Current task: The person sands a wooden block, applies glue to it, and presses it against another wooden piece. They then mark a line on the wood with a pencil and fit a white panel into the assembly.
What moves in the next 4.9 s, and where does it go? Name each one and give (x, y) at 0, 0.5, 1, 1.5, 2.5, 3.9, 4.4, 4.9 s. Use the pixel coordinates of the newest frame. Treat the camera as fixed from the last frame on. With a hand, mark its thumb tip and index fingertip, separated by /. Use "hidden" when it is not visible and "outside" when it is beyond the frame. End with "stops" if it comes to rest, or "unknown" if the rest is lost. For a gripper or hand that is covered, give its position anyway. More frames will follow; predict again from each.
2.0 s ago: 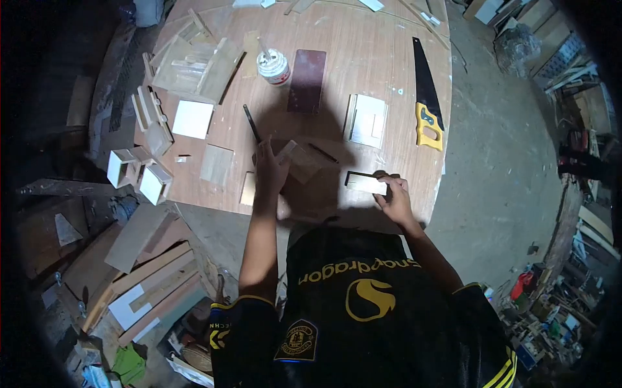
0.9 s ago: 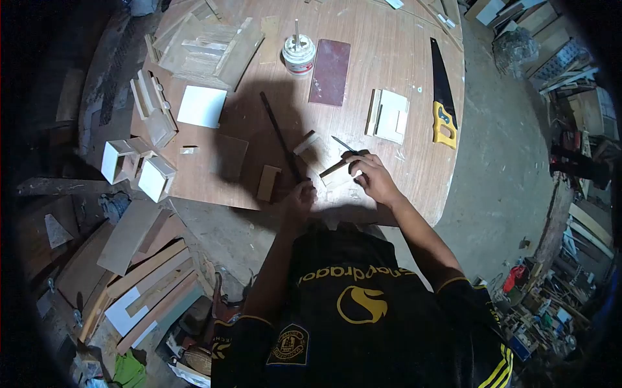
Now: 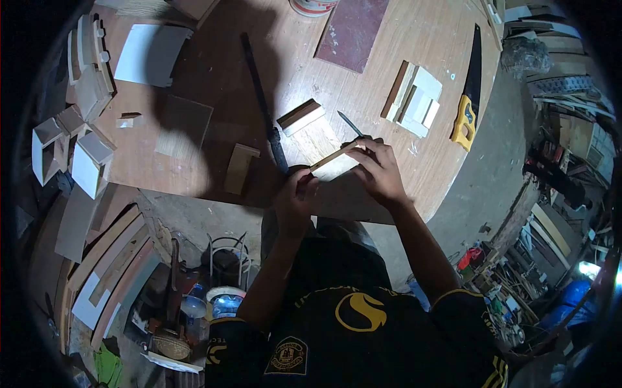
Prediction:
small rectangular wooden block: (334, 163) (337, 158) (338, 156) (338, 154) (338, 153) (344, 154) (344, 152) (343, 147)
left hand: (317, 181)/(310, 173) (314, 176)/(311, 171) (314, 176)/(310, 170) (313, 176)/(310, 172) (313, 176)/(310, 170) (330, 155)/(334, 150) stops
right hand: (359, 170)/(350, 152) (363, 167)/(353, 151) (363, 162)/(358, 140) (364, 163)/(357, 141) (365, 160)/(358, 138) (364, 159)/(356, 138) (362, 141)/(359, 121) (360, 124)/(359, 114)

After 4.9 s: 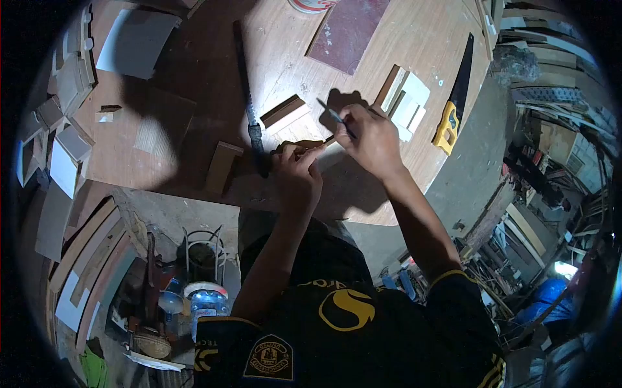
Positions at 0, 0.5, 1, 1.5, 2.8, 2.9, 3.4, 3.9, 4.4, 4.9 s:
dark pencil with blue end: (334, 115) (343, 136) (342, 137) (344, 133) (337, 136) (337, 136) (351, 126) (349, 129) (342, 121) (342, 121)
right hand: (347, 127)/(346, 116) (347, 141)/(341, 131) (342, 141)/(340, 133) (334, 138)/(338, 132) (330, 138)/(333, 131) (330, 138)/(332, 132) (344, 130)/(347, 127) (345, 132)/(346, 129) (335, 119)/(338, 124) (333, 125)/(337, 121)

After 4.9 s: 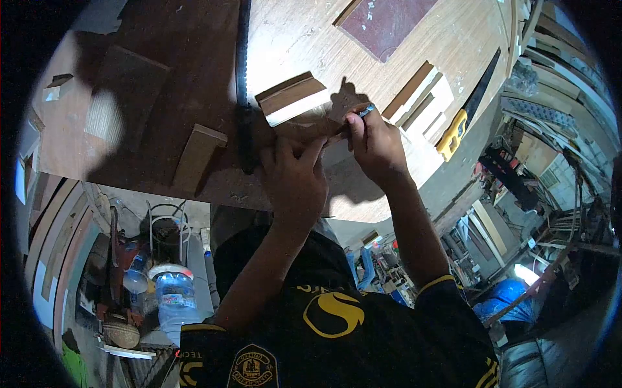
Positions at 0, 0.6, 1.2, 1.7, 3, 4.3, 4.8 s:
small rectangular wooden block: (334, 147) (339, 147) (383, 201) (466, 291) (333, 164) (371, 195) (381, 208)
L-shaped wooden panel assembly: (298, 109) (298, 109) (298, 109) (298, 109) (298, 109) (303, 129) (313, 132)
dark pencil with blue end: (359, 115) (358, 77) stops
left hand: (318, 157)/(322, 139) (322, 162)/(318, 141) (360, 212)/(383, 203) (435, 300)/(462, 307) (306, 183)/(301, 162) (334, 135)/(347, 109) (340, 135)/(352, 116)
right hand: (350, 119)/(354, 115) (361, 133)/(375, 107) (394, 198)/(403, 188) (467, 284)/(478, 287) (350, 166)/(363, 148) (380, 202)/(399, 186) (386, 215)/(404, 200)

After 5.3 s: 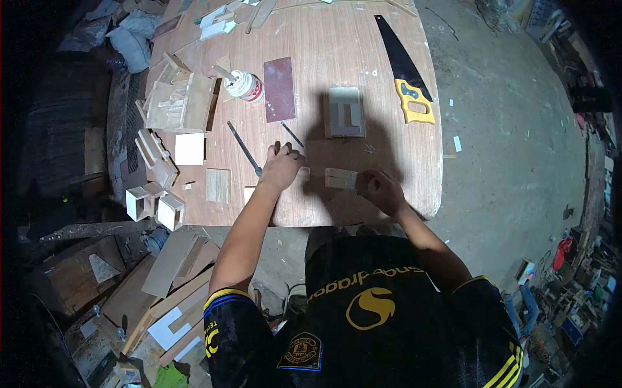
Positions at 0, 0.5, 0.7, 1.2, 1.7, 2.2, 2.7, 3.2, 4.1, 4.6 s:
small rectangular wooden block: (345, 179) (349, 160) (362, 173) (441, 234) (408, 286) (385, 286) (351, 274) (341, 283) (330, 284) (329, 284)
L-shaped wooden panel assembly: (299, 175) (301, 167) (286, 169) (299, 200) (329, 216) (288, 203) (234, 205) (246, 216) (232, 214) (238, 215)
left hand: (296, 166)/(302, 164) (288, 178)/(296, 167) (280, 203)/(293, 184) (298, 261)/(321, 247) (324, 293)/(363, 301) (305, 282)/(317, 247) (254, 282)/(243, 243) (242, 314)/(234, 258) (306, 325)/(216, 258) (309, 325)/(224, 259)
right hand: (360, 190)/(365, 171) (368, 186)/(363, 164) (383, 192)/(375, 156) (437, 199)/(393, 176) (385, 258)/(366, 234) (363, 257)/(358, 226) (383, 275)/(361, 221) (364, 280)/(360, 239) (356, 276)/(345, 230) (352, 274)/(349, 233)

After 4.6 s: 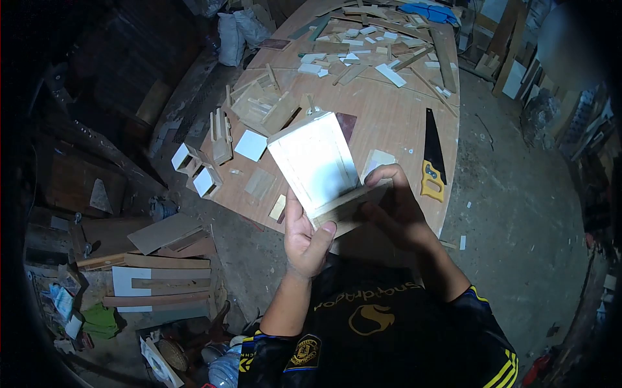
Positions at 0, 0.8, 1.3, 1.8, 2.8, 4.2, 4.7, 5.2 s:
small rectangular wooden block: (350, 208) (350, 209) (348, 210) (341, 214) (338, 227) (245, 173) (248, 155) (261, 145)
L-shaped wooden panel assembly: (314, 162) (315, 164) (311, 165) (300, 171) (289, 180) (232, 154) (235, 135) (251, 119)
dark pencil with blue end: (338, 165) (338, 165) (338, 165) (338, 165) (338, 165) (331, 164) (312, 121) (296, 111)
left hand: (330, 223)/(298, 173) (330, 222)/(297, 173) (326, 224)/(295, 175) (318, 230)/(285, 183) (310, 247)/(277, 193) (234, 189)/(221, 165) (235, 173)/(220, 147) (245, 162)/(236, 129)
right hand: (363, 211)/(371, 183) (363, 211)/(371, 183) (359, 213)/(367, 184) (354, 219)/(360, 179) (351, 240)/(352, 202) (330, 171)/(341, 167) (320, 124)/(321, 122) (301, 122)/(306, 117)

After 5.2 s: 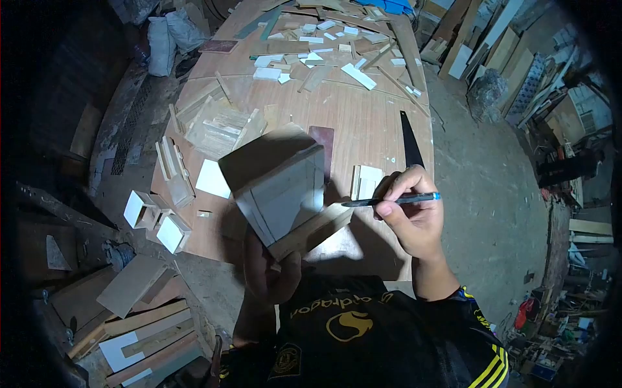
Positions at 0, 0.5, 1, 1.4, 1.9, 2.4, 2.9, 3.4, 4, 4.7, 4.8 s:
small rectangular wooden block: (311, 232) (320, 240) (321, 236) (320, 235) (325, 229) (343, 217) (347, 219) (349, 219) (369, 216) (420, 236) (429, 241)
L-shaped wooden panel assembly: (279, 190) (297, 195) (287, 191) (285, 191) (280, 182) (288, 184) (299, 189) (297, 189) (328, 174) (402, 185) (414, 193)
dark pencil with blue end: (391, 200) (394, 212) (377, 208) (372, 207) (377, 204) (383, 198) (383, 200) (385, 202) (406, 197) (465, 224) (472, 228)
left hand: (292, 258)/(257, 209) (304, 267)/(267, 216) (295, 254)/(266, 206) (285, 253)/(265, 204) (286, 230)/(265, 203) (297, 222)/(270, 198) (297, 223)/(280, 198) (282, 219)/(274, 196) (318, 206)/(304, 176) (382, 225)/(367, 179) (400, 233)/(385, 186)
right hand: (380, 204)/(384, 195) (389, 214)/(382, 210) (344, 236)/(369, 211) (343, 232)/(367, 213) (347, 227)/(372, 210) (355, 217)/(378, 205) (356, 216)/(377, 205) (360, 216)/(379, 207) (371, 212)/(399, 193) (435, 222)/(451, 210) (443, 225)/(457, 214)

